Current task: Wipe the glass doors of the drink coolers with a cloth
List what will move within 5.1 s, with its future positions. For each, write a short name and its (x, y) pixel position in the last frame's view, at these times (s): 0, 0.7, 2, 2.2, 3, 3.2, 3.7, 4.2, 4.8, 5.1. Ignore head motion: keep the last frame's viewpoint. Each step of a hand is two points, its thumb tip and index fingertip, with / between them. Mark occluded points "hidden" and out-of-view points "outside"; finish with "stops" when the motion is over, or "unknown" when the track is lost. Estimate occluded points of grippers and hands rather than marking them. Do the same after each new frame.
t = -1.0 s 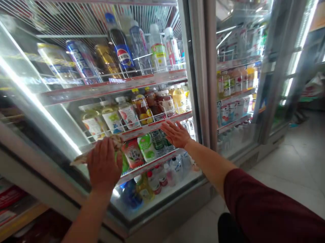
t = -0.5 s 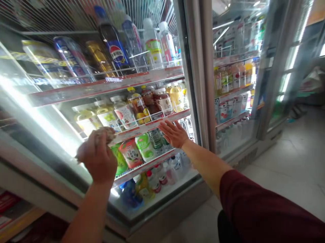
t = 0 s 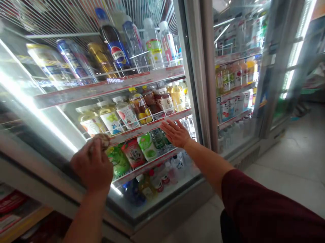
beige cleaning cloth: (95, 145) (140, 162) (123, 160) (100, 151) (133, 172) (112, 149) (122, 148) (133, 147) (137, 147) (153, 161)
left hand: (107, 153)/(104, 141) (141, 166)/(146, 156) (126, 165)/(132, 155) (109, 158)/(110, 147) (136, 176)/(142, 165) (116, 155)/(116, 145) (126, 155)/(127, 145) (133, 155)/(136, 145) (138, 157)/(142, 146) (153, 165)/(160, 156)

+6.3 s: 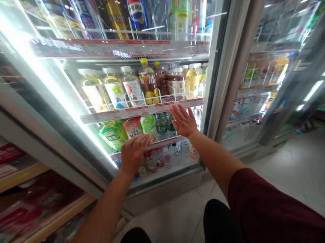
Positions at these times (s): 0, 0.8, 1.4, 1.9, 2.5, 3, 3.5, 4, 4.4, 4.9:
beige cleaning cloth: (143, 140) (125, 129) (129, 133) (115, 122) (90, 116) (99, 103) (134, 115) (143, 106) (148, 112) (148, 105)
left hand: (142, 143)/(149, 136) (131, 136)/(133, 126) (132, 139)/(134, 129) (118, 130)/(118, 118) (103, 125)/(83, 112) (107, 113)/(102, 97) (130, 122)/(139, 111) (136, 108)/(139, 95) (115, 93)/(107, 68) (116, 93)/(108, 68)
right hand: (172, 120)/(167, 109) (173, 120)/(168, 109) (173, 120)/(168, 109) (173, 120)/(168, 108) (172, 120)/(167, 109) (172, 121)/(166, 110) (172, 125)/(166, 108) (154, 108)/(146, 97) (151, 124)/(143, 109) (159, 111)/(144, 104)

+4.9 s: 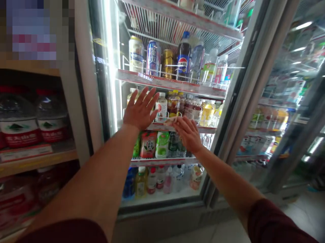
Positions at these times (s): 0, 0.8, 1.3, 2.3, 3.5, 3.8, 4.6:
beige cleaning cloth: (174, 124) (190, 103) (193, 99) (208, 104) (182, 125) (201, 110) (213, 105)
right hand: (181, 130)/(172, 122) (189, 116)/(185, 104) (196, 108)/(194, 95) (204, 116)/(211, 104) (184, 133)/(179, 123) (196, 123)/(199, 111) (205, 118)/(211, 105)

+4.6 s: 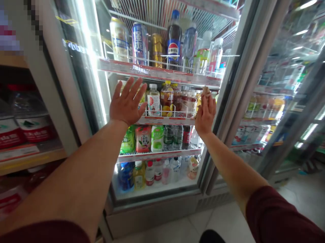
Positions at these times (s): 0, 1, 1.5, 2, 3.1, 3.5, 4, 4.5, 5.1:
beige cleaning cloth: (206, 96) (191, 113) (163, 131) (144, 93) (169, 124) (157, 127) (208, 113) (184, 128) (171, 125)
left hand: (145, 104)/(147, 84) (143, 108)/(145, 88) (127, 138)/(124, 124) (127, 139)/(123, 125) stops
right hand: (199, 110)/(204, 95) (192, 126)/(187, 114) (166, 139)/(161, 129) (155, 106)/(145, 92) (173, 134)/(166, 124) (162, 139)/(155, 127) (202, 123)/(207, 112) (185, 137)/(182, 127) (173, 134)/(167, 124)

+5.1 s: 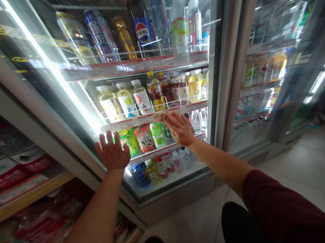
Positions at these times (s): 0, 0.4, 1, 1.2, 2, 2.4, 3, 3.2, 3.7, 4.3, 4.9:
beige cleaning cloth: (166, 119) (148, 137) (151, 132) (152, 157) (166, 111) (158, 101) (175, 81) (166, 85) (151, 91) (159, 64) (145, 59)
left hand: (126, 144)/(116, 132) (128, 144)/(118, 131) (128, 144)/(119, 131) (128, 144)/(119, 131) (128, 144)/(120, 131) (128, 144)/(119, 131) (119, 124)/(111, 112) (120, 104)/(107, 86) (122, 106)/(105, 85) (121, 105)/(108, 84) (121, 108)/(106, 85)
right hand: (170, 127)/(161, 119) (158, 141)/(146, 136) (161, 140)/(148, 133) (164, 162)/(151, 162) (171, 121)/(163, 109) (168, 112)/(157, 99) (180, 95)/(170, 80) (171, 99)/(163, 85) (162, 103)/(151, 94) (167, 81)/(158, 69) (181, 49)/(178, 25)

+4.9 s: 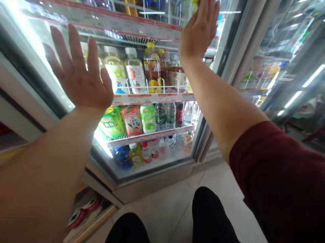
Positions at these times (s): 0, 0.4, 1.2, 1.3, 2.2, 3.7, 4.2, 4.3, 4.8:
beige cleaning cloth: (150, 21) (140, 12) (178, 20) (149, 55) (166, 67) (187, 3) outside outside outside
left hand: (109, 77)/(91, 39) (106, 78)/(91, 40) (105, 74)/(93, 38) (110, 74)/(93, 39) (109, 73)/(94, 38) (111, 76)/(95, 42) (58, 9)/outside (54, 1)/outside (56, 3)/outside
right hand: (195, 23)/outside (158, 39)/(140, 15) (177, 50)/(172, 27) (161, 71)/(148, 55) (170, 85)/(162, 71) (184, 41)/(181, 14) outside outside outside

